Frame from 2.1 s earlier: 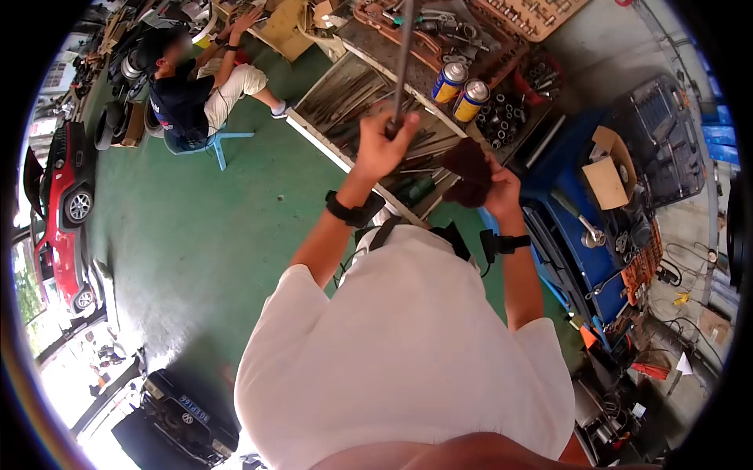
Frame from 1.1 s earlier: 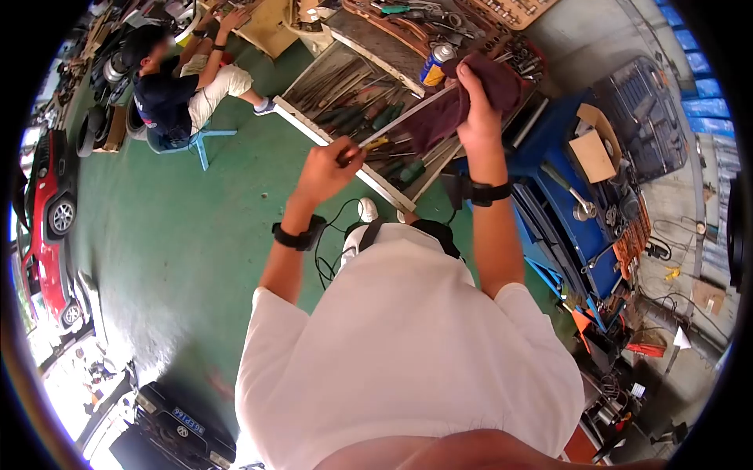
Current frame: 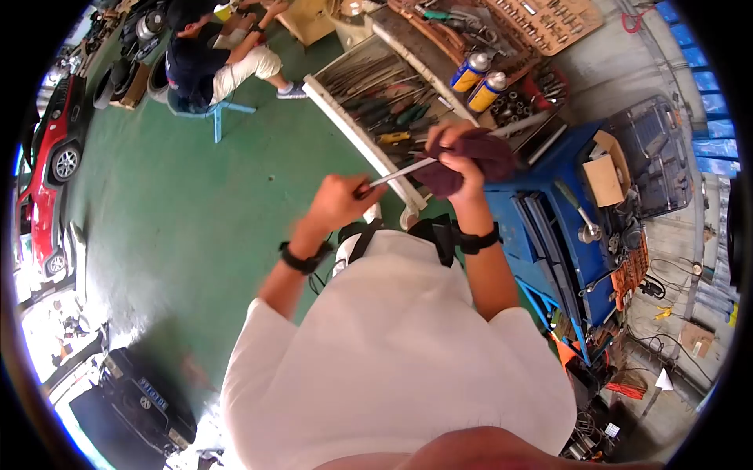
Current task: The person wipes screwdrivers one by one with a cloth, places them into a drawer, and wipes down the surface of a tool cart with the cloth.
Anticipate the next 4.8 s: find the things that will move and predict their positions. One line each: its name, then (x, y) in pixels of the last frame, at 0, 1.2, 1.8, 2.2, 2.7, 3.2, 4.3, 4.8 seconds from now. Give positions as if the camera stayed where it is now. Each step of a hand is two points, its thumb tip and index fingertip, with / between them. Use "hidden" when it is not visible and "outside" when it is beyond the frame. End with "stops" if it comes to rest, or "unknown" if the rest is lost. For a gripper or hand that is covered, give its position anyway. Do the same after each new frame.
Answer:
dark maroon cloth: (473, 160) (587, 287) (604, 295) (541, 313) (538, 296) (582, 286) (530, 224) (478, 231)
long red-handled screwdriver: (433, 160) (568, 272) (567, 289) (561, 286) (550, 264) (546, 274) (543, 152) (437, 213)
left hand: (382, 190)/(358, 195) (515, 281)/(510, 279) (512, 307)/(507, 306) (507, 321)/(499, 316) (501, 306)/(488, 307) (503, 326)/(492, 313) (516, 237)/(520, 219) (457, 218)/(432, 219)
right hand: (447, 159)/(449, 143) (571, 283)/(579, 273) (589, 288)/(598, 277) (516, 317)/(523, 311) (514, 297)/(516, 295) (579, 283)/(568, 271) (509, 228)/(518, 210) (480, 231)/(486, 215)

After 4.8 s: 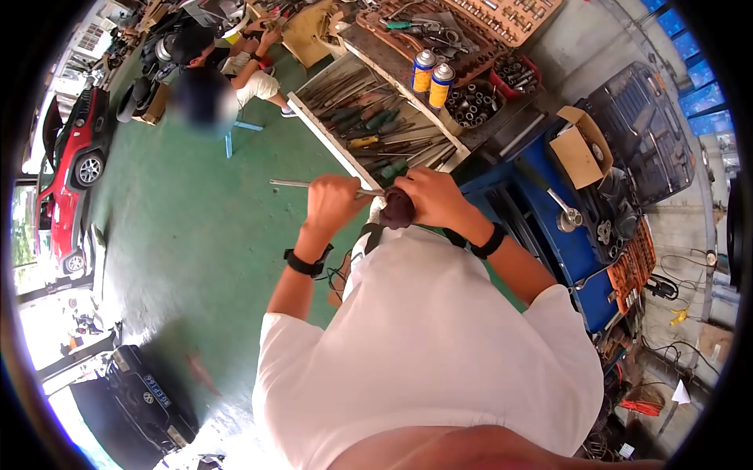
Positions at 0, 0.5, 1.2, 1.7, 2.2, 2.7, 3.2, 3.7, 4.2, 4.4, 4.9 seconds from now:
dark maroon cloth: (398, 208) (395, 202) (439, 183) (428, 146) (400, 161) (381, 171) (365, 111) (338, 119) (438, 196) (446, 197) (371, 162)
long red-handled screwdriver: (353, 190) (338, 189) (359, 163) (380, 151) (393, 136) (383, 146) (389, 145) (393, 145) stops
left hand: (376, 196)/(350, 197) (374, 198)/(342, 197) (364, 163)/(339, 162) (376, 150)/(367, 147) (389, 143)/(399, 136) (365, 163)/(380, 161) (365, 161)/(379, 153) (379, 150)/(387, 139) (377, 148)/(371, 143) (377, 146)/(375, 142) (370, 166)/(380, 152)
right hand: (401, 209)/(404, 191) (395, 208)/(388, 189) (433, 180)/(428, 168) (409, 148)/(416, 123) (389, 162)/(399, 146) (384, 182)/(377, 133) (342, 124)/(380, 88) (350, 129)/(369, 94) (434, 197)/(445, 167) (439, 190)/(470, 179) (372, 173)/(381, 138)

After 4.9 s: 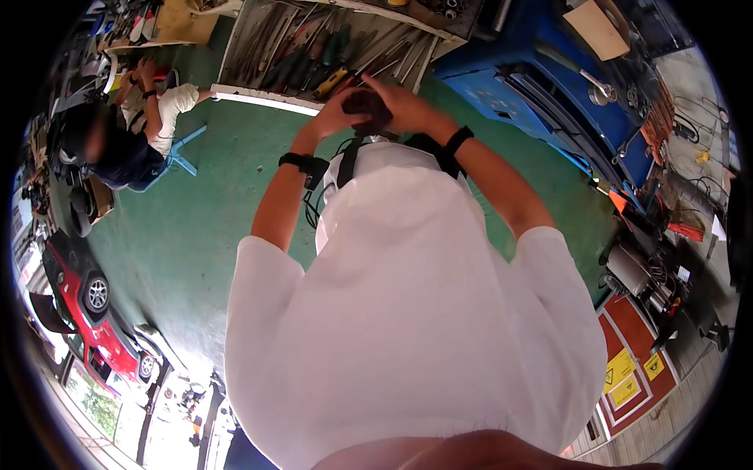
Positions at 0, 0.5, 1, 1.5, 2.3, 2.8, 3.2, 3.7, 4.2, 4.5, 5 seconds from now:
dark maroon cloth: (367, 110) (320, 121) (351, 127) (342, 131) (396, 139) (476, 132) (478, 149) (347, 183) (492, 194) (546, 196) (436, 257)
long dark green screwdriver: hidden hidden (396, 86) (394, 88) (438, 93) (458, 113) (470, 154) (559, 124) (608, 135) (565, 131) (393, 256)
left hand: (369, 116)/(367, 92) (322, 132)/(306, 114) (354, 138)/(343, 110) (337, 130)/(340, 114) (379, 151)/(381, 125) (477, 155)/(476, 103) (471, 163)/(472, 137) (349, 197)/(332, 180) (506, 193)/(485, 159) (569, 206)/(544, 132) (478, 252)/(437, 219)
right hand: (376, 123)/(364, 78) (406, 115)/(397, 104) (394, 107)/(387, 102) (393, 110)/(382, 105) (445, 113)/(453, 91) (492, 130)/(495, 120) (507, 140)/(502, 136) (591, 127)/(593, 120) (588, 137)/(573, 128) (559, 160)/(550, 130) (490, 298)/(447, 241)

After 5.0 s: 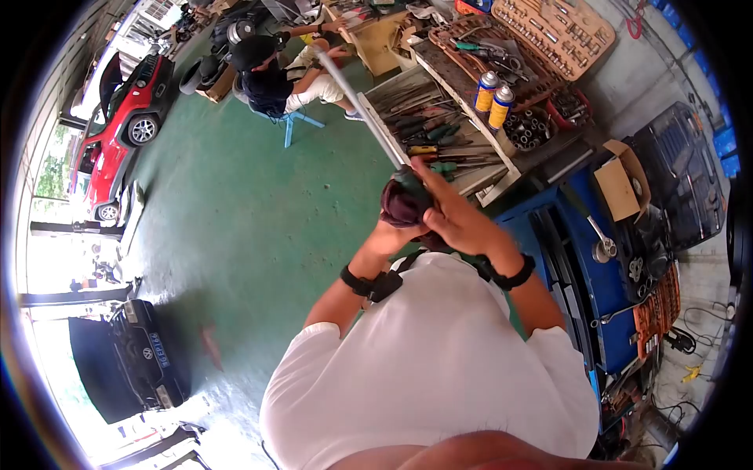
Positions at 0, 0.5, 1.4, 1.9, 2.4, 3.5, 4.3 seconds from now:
dark maroon cloth: (404, 207) (363, 222) (402, 244) (378, 251) (377, 260) hidden (459, 212)
long dark green screwdriver: (388, 153) (328, 206) (378, 216) (358, 255) (356, 288) (483, 213) (466, 165)
left hand: (431, 226)/(421, 184) (374, 219)/(356, 190) (368, 263)/(343, 227) (372, 261)/(362, 262) (353, 270)/(361, 288) (391, 193)/(384, 160) (442, 198)/(443, 191)
right hand: (420, 220)/(419, 163) (393, 206)/(409, 178) (402, 223)/(395, 206) (374, 234)/(358, 233) (372, 257)/(369, 256) (492, 235)/(498, 229) (467, 195)/(475, 190)

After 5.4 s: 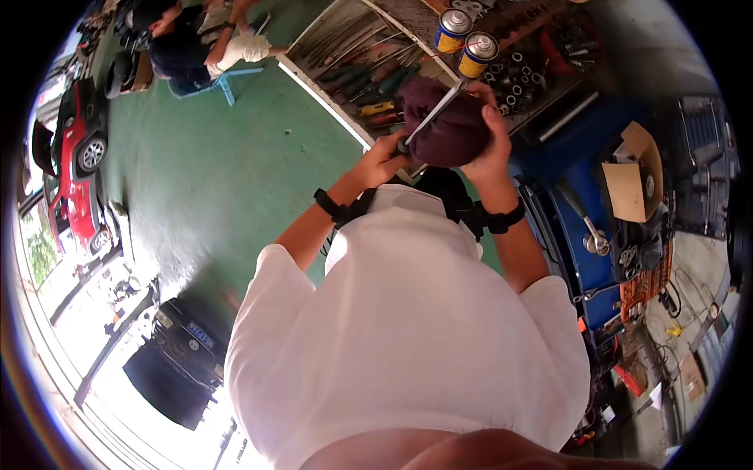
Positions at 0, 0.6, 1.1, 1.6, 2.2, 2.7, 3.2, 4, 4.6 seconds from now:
dark maroon cloth: (445, 123) (396, 117) (371, 111) (396, 143) (464, 216) (404, 162) (413, 168) (467, 199) (451, 187)
long dark green screwdriver: (426, 122) (449, 115) (400, 133) (392, 140) (430, 137) (430, 137) (430, 137) (430, 137) hidden
left hand: (408, 158)/(416, 137) (384, 150)/(396, 131) (338, 146)/(343, 131) (326, 156)/(334, 139) (365, 145)/(373, 127) (412, 152)/(424, 133) (411, 156)/(417, 151) (410, 166)/(409, 143) (407, 151)/(410, 132)
right hand: (487, 106)/(469, 86) (360, 124)/(389, 108) (354, 103)/(386, 87) (389, 124)/(408, 122) (477, 199)/(485, 197) (393, 168)/(413, 147) (404, 173)/(419, 166) (459, 191)/(463, 182) (446, 185)/(458, 169)

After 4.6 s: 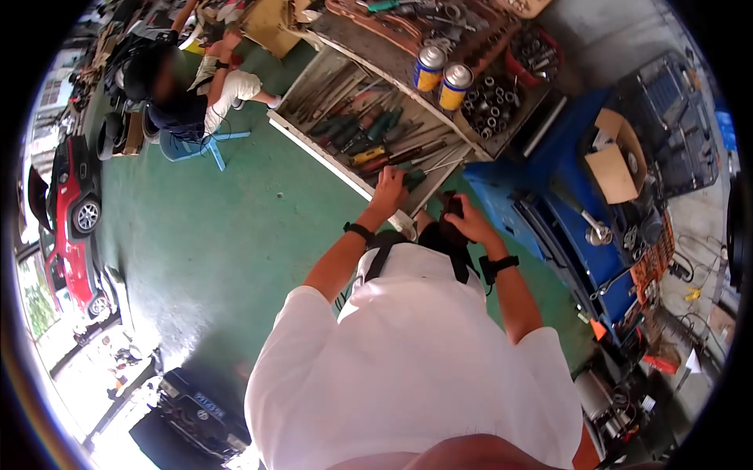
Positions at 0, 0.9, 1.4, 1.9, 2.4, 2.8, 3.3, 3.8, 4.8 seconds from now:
dark maroon cloth: (452, 216) (382, 219) (427, 227) (432, 270) (424, 249) (422, 335) (438, 290) (459, 291) (524, 256)
teal and black screwdriver: (414, 176) (364, 237) (410, 201) (402, 278) (412, 282) (412, 311) (427, 293) (446, 285) (496, 261)
left hand: (404, 190)/(403, 171) (359, 253)/(354, 246) (433, 267)/(384, 229) (421, 282)/(423, 271) (426, 301)/(405, 303) (428, 320)/(402, 329) (437, 303)/(429, 311) (456, 279)/(447, 281) (503, 293)/(516, 291)
right hand: (447, 214)/(455, 197) (386, 230)/(373, 213) (423, 236)/(409, 209) (433, 281)/(420, 270) (437, 255)/(414, 235) (439, 325)/(414, 337) (453, 276)/(439, 287) (476, 279)/(462, 289) (536, 275)/(515, 245)

